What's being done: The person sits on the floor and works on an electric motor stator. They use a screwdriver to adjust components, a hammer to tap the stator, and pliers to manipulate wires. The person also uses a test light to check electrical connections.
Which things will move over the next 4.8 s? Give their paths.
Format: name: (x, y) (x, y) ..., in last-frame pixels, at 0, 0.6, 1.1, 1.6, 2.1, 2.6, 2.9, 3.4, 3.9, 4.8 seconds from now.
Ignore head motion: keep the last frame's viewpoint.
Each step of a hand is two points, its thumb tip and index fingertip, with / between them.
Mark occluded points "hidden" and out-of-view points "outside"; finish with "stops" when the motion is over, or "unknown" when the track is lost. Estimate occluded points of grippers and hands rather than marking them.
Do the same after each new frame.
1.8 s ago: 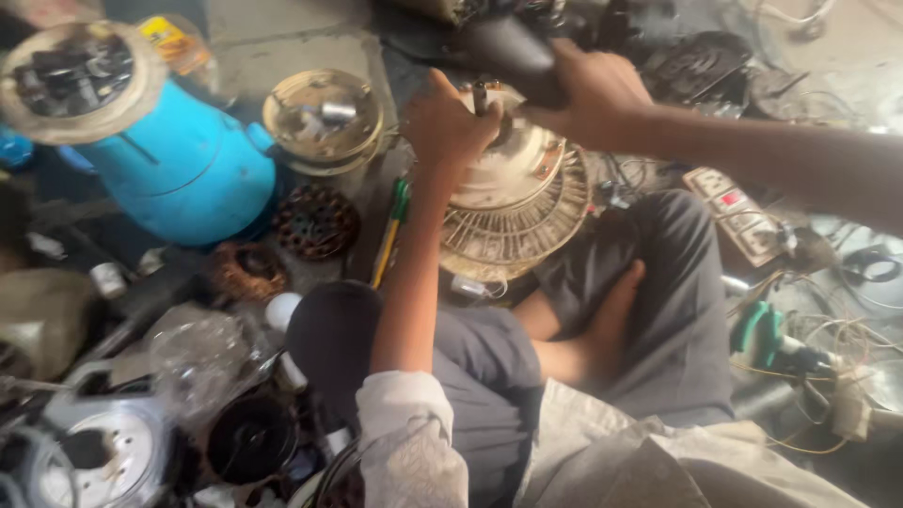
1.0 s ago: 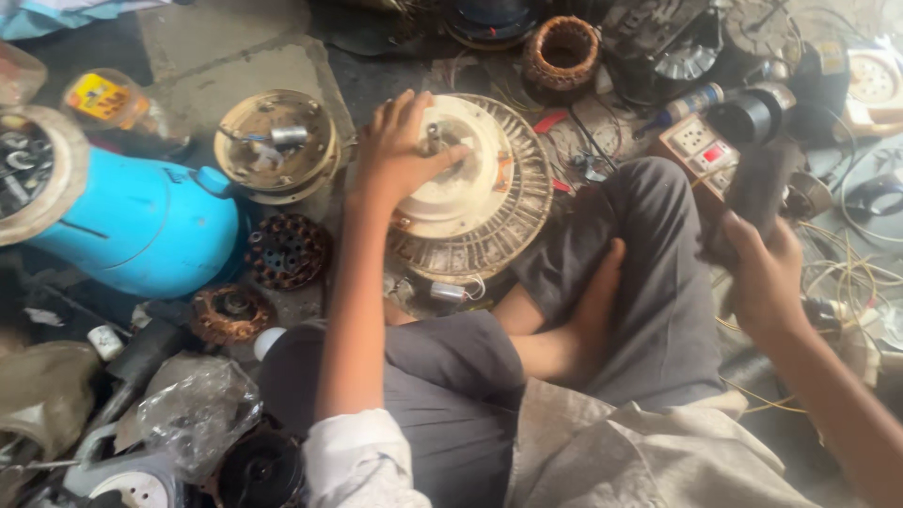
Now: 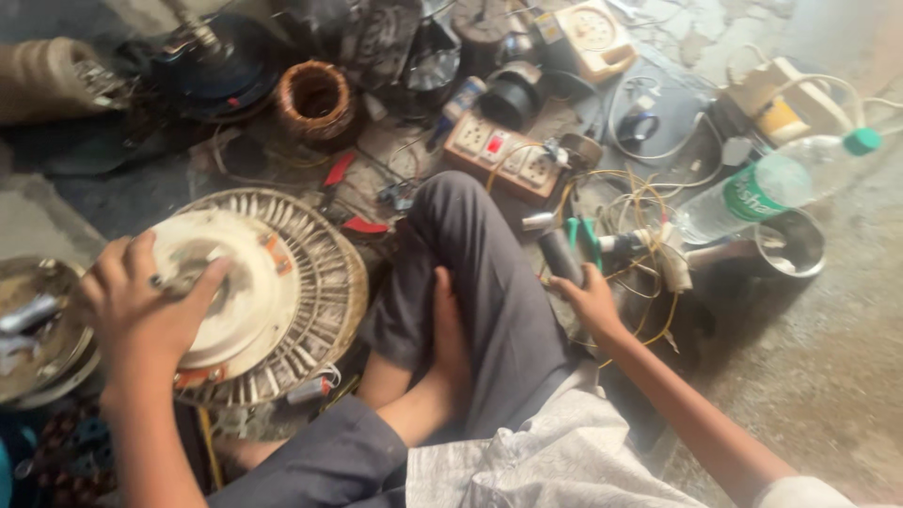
cream ceiling fan motor with grille ring: (233, 294) (234, 287) (253, 284) (225, 291) (224, 300) (235, 322) (218, 307) (217, 312) (236, 291) (222, 299)
dark metal pipe: (563, 262) (550, 276) (563, 282) stops
thick dark metal pipe: (720, 258) (720, 258) (679, 231) (641, 206) (445, 261) (80, 317) outside outside outside (325, 269)
left hand: (229, 274)/(152, 237) (211, 271)/(141, 239) (218, 255)/(144, 221) (206, 252)/(133, 210) (200, 251)/(98, 227) (179, 265)/(104, 243) (183, 259)/(112, 260) (162, 256)/(58, 264) (163, 246)/(100, 256) (210, 265)/(125, 214)
right hand: (550, 280)/(571, 268) (559, 295)/(571, 267) (649, 330)/(612, 293) (664, 265)/(657, 233) (462, 289)/(452, 271) (212, 308)/(190, 252) (107, 232)/(52, 148) outside (137, 209)/(167, 165) (375, 279)/(373, 226)

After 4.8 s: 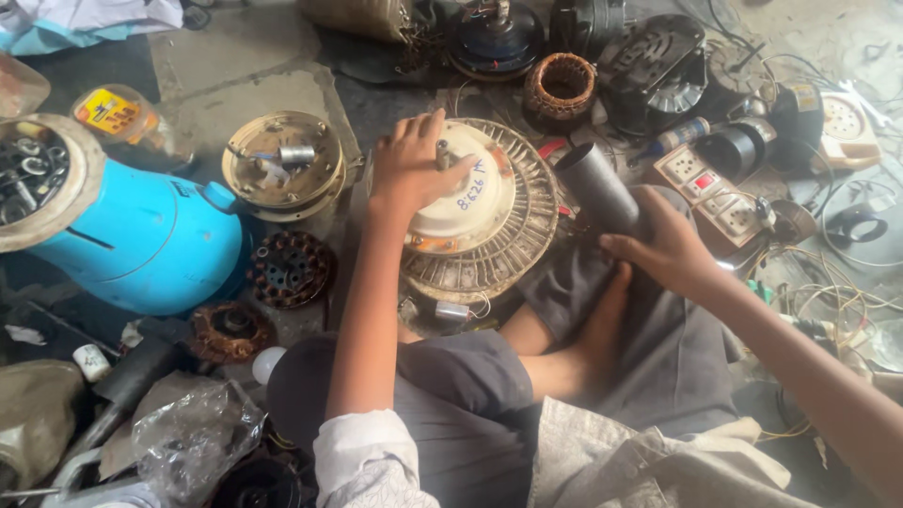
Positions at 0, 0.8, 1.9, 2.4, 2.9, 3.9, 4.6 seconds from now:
cream ceiling fan motor with grille ring: (463, 198) (473, 228) (459, 203) (457, 209) (463, 219) (465, 206) (480, 196)
thick dark metal pipe: (602, 195) (459, 166) (493, 68) (542, 7) outside (685, 264) (590, 215)
left hand: (477, 165)/(434, 102) (466, 181)/(406, 133) (464, 144)/(395, 122) (458, 150)/(390, 129) (470, 161)/(402, 145) (486, 185)/(404, 129) (475, 169)/(414, 137)
right hand: (606, 232)/(622, 188) (481, 201)/(469, 135) (492, 134)/(518, 84) (475, 116)/(513, 84) (477, 99)/(493, 48) (669, 290)/(659, 269) (599, 228)/(592, 195)

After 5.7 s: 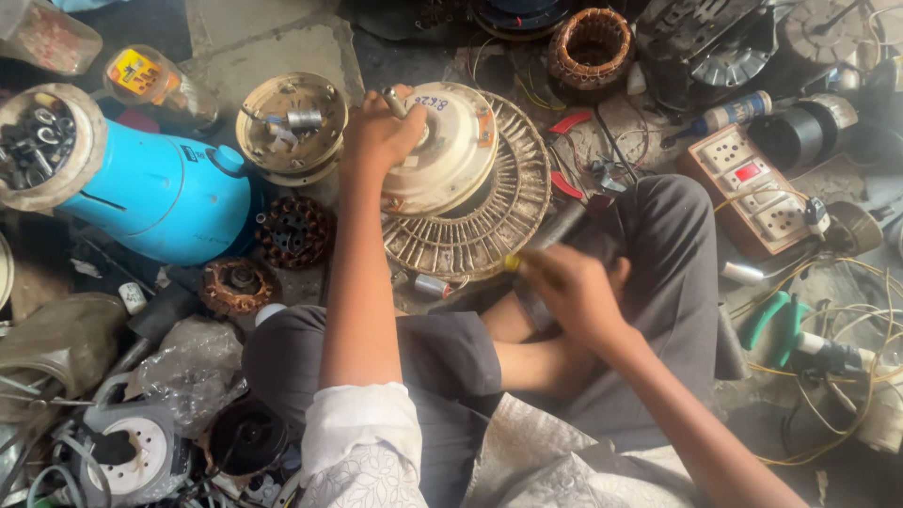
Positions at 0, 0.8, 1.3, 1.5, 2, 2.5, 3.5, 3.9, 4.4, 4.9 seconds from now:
yellow-handled screwdriver: (516, 262) (516, 224) (494, 228) (503, 225) (498, 217) (495, 230) (501, 213) (502, 199) (520, 190) (543, 174)
left hand: (420, 109)/(405, 89) (418, 109)/(401, 91) (420, 120)/(405, 76) (419, 115)/(403, 80) (413, 114)/(405, 91) (416, 119)/(401, 86) (445, 122)/(395, 77) (438, 123)/(404, 90) (426, 109)/(383, 96) (422, 119)/(380, 107)
right hand: (523, 268)/(520, 249) (518, 234)/(527, 216) (503, 247)/(498, 221) (508, 245)/(506, 220) (505, 241)/(495, 212) (506, 237)/(497, 224) (510, 225)/(511, 209) (512, 210)/(517, 207) (518, 200)/(523, 191) (543, 150)/(538, 133)

